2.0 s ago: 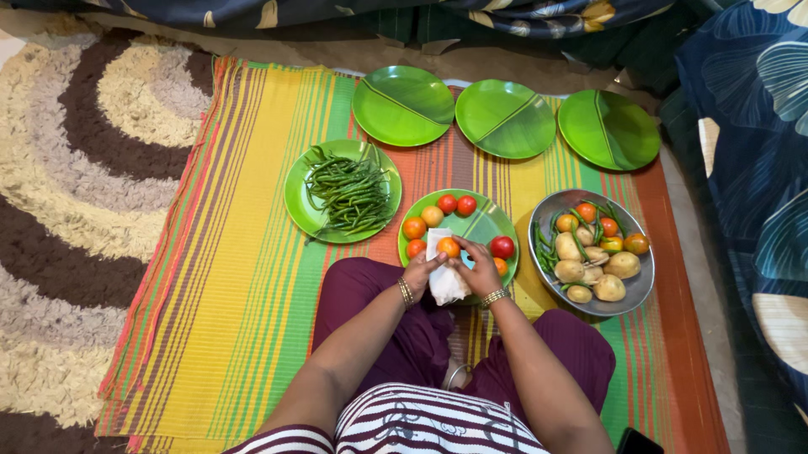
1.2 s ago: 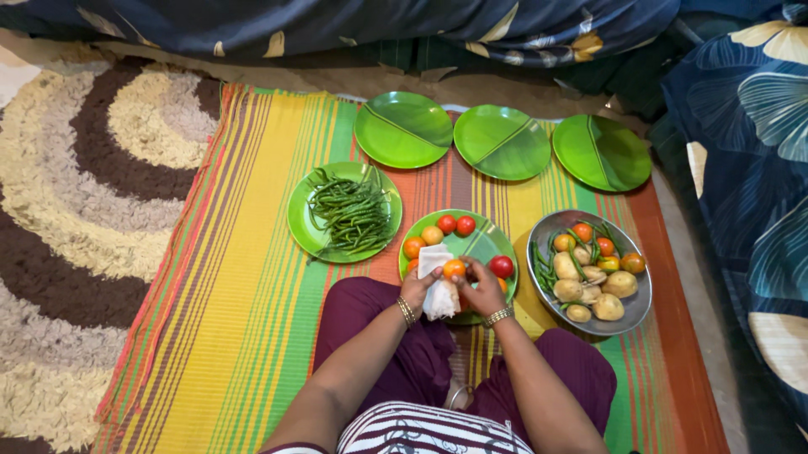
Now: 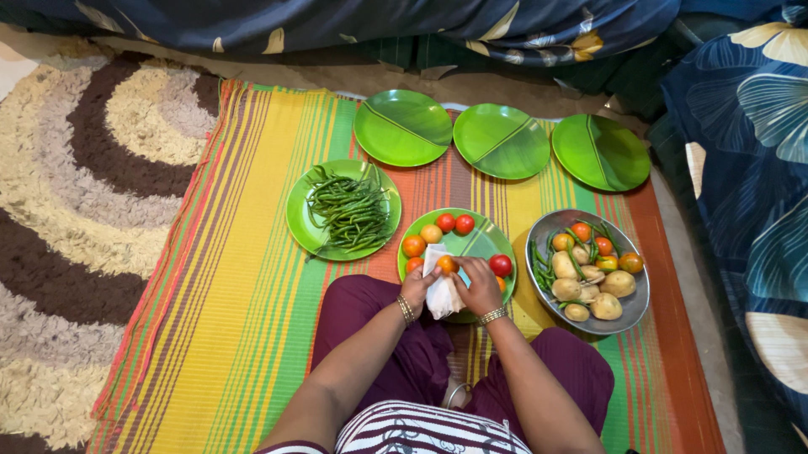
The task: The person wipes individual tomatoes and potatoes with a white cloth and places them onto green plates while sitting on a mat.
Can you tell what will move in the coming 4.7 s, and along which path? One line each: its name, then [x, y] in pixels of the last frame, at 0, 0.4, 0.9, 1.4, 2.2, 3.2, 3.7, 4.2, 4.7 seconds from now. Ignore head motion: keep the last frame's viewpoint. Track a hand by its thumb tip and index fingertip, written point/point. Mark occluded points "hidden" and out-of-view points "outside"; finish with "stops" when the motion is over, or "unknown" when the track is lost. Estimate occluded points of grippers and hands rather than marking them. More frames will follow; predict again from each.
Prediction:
white cloth: [441, 290] [443, 290] [441, 291] [441, 293] [442, 290] [440, 280] [433, 276] [441, 277] [441, 279]
orange tomato: [447, 266] [443, 268] [447, 265] [451, 266] [450, 266] [470, 261] [470, 246] [471, 231] [476, 227]
right hand: [452, 274]/[455, 259] [452, 274]/[451, 258] [450, 272]/[454, 255] [453, 272]/[453, 256] [453, 270]/[457, 253] [460, 267]/[475, 251] [463, 256]/[473, 235] [465, 235]/[475, 223] [479, 230]/[479, 219]

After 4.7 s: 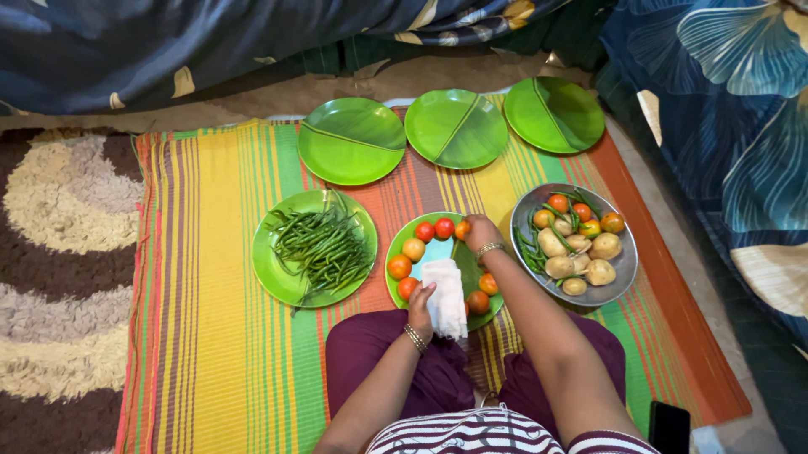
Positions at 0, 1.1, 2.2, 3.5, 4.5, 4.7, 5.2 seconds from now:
white cloth: [444, 298] [437, 296] [427, 285] [428, 304] [428, 291] [423, 288] [435, 298]
yellow-orange tomato: [544, 218] [538, 214] [426, 286] [430, 285] [452, 265] [429, 282] [430, 281]
left hand: [433, 282]/[438, 282] [426, 284]/[432, 282] [428, 285]/[433, 275] [437, 290]/[430, 278] [423, 285]/[421, 273] [419, 281]/[428, 272] [422, 283]/[430, 277]
right hand: [466, 232]/[464, 220] [529, 214]/[532, 207] [433, 309]/[435, 280] [437, 304]/[439, 278] [449, 284]/[464, 259] [440, 296]/[443, 274] [439, 295]/[442, 275]

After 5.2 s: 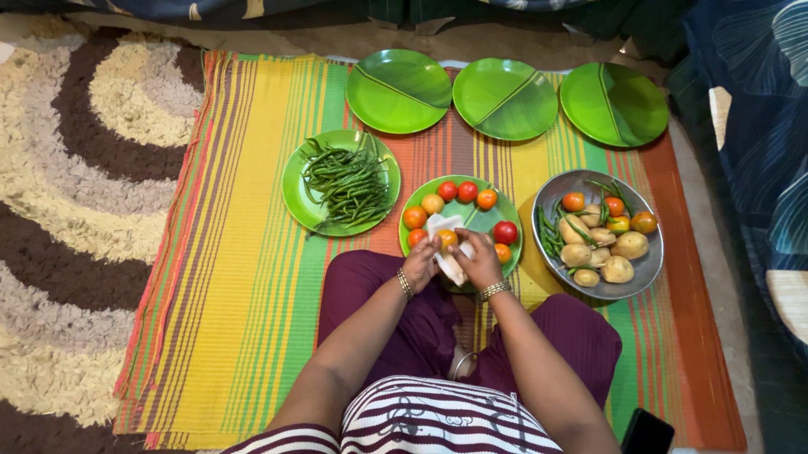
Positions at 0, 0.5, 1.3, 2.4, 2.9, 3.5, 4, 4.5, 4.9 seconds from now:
white cloth: [447, 255] [448, 258] [431, 257] [439, 241] [430, 239] [436, 230] [430, 226] [438, 239] [430, 256]
yellow-orange tomato: [446, 240] [450, 246] [442, 247] [472, 228] [439, 246] [450, 241] [444, 241] [471, 236] [486, 223]
left hand: [437, 237]/[446, 235] [435, 237]/[444, 234] [435, 236]/[447, 230] [401, 225]/[438, 224] [431, 233]/[444, 231] [433, 235]/[446, 231] [430, 234]/[438, 228] [433, 235]/[441, 228] [432, 234]/[435, 253]
right hand: [449, 250]/[457, 231] [442, 257]/[458, 235] [436, 261]/[445, 234] [464, 236]/[481, 222] [442, 252]/[450, 238] [448, 255]/[459, 230] [442, 259]/[452, 230] [463, 248]/[476, 226] [479, 234]/[493, 214]

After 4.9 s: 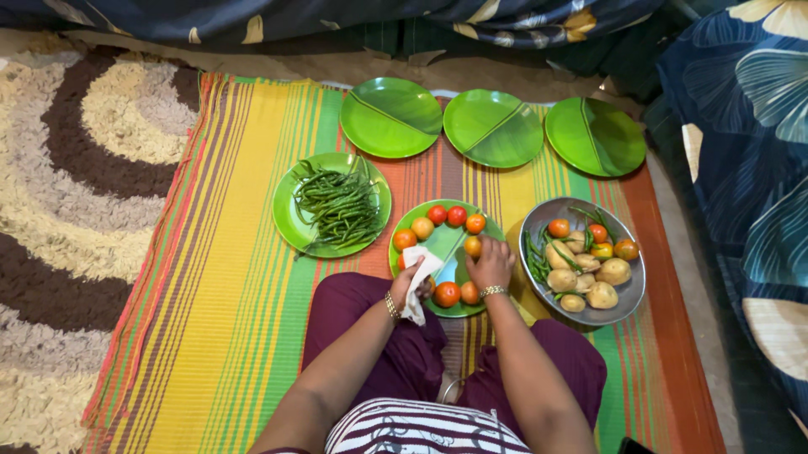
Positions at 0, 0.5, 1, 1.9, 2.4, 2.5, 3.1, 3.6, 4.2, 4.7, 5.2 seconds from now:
white cloth: [418, 277] [416, 280] [414, 281] [435, 288] [437, 288] [438, 288] [433, 283] [430, 276] [417, 296] [413, 307] [412, 288]
red-orange tomato: [559, 228] [559, 228] [559, 228] [556, 229] [546, 234] [545, 235] [516, 243] [484, 251] [426, 276] [428, 274] [434, 273]
left hand: [421, 255]/[423, 275] [419, 258]/[422, 276] [416, 257]/[418, 276] [427, 263]/[442, 267] [429, 263]/[442, 268] [429, 264]/[441, 268] [423, 259]/[438, 261] [419, 256]/[431, 254] [422, 262]/[434, 265] [413, 257]/[436, 272] [420, 262]/[425, 268]
right hand: [467, 256]/[481, 237] [466, 249]/[483, 237] [480, 225]/[492, 209] [543, 236]/[566, 220] [537, 239]/[558, 227] [536, 240]/[556, 231] [520, 252]/[546, 250] [470, 257]/[493, 237] [417, 292]/[431, 255] [418, 287]/[429, 254] [424, 284]/[437, 253]

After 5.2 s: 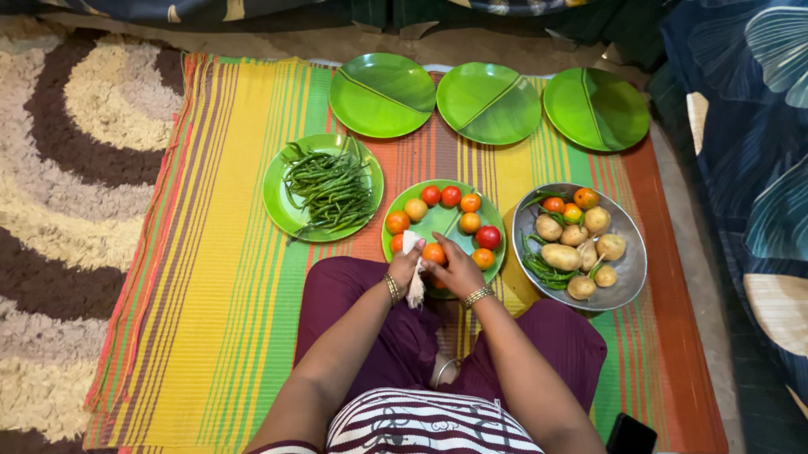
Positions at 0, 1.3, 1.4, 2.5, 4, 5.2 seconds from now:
white cloth: [414, 269] [413, 281] [413, 282] [427, 259] [426, 246] [426, 256]
red-orange tomato: [434, 253] [427, 260] [427, 259] [449, 231] [426, 252] [463, 243]
left hand: [421, 242]/[426, 248] [410, 234]/[437, 257] [406, 234]/[437, 259] [406, 228]/[437, 234] [416, 232]/[431, 237] [407, 233]/[425, 233]
right hand: [424, 264]/[437, 233] [425, 274]/[425, 242] [425, 272]/[424, 243] [440, 245]/[455, 221] [418, 267]/[428, 244] [458, 249]/[472, 229]

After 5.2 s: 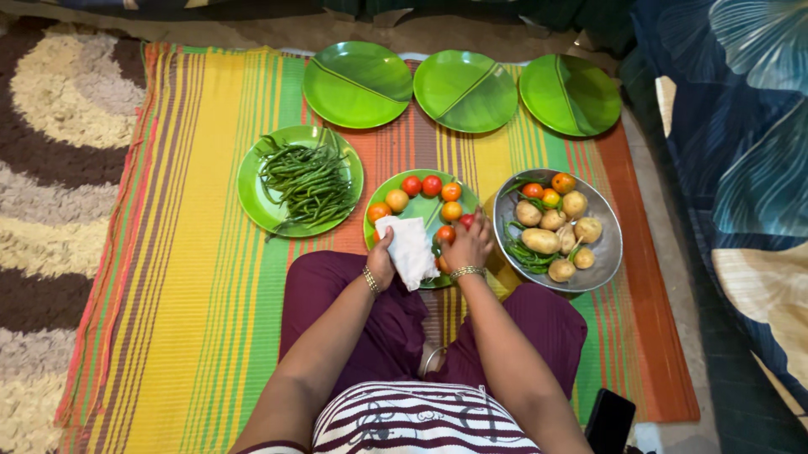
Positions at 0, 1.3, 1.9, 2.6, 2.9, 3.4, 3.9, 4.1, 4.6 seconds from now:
white cloth: [409, 250] [410, 250] [412, 252] [410, 252] [411, 253] [406, 260] [392, 282] stops
dark orange tomato: [563, 183] [563, 183] [524, 200] [518, 204] [516, 195] [426, 244] [409, 253] [406, 253] [402, 250]
right hand: [441, 242]/[454, 222] [492, 235]/[498, 230] [510, 224]/[522, 206] [503, 217]/[518, 201] [497, 202]/[510, 196] [401, 253]/[410, 241] [399, 252]/[402, 234] [396, 254]/[401, 236] [389, 256]/[392, 236]

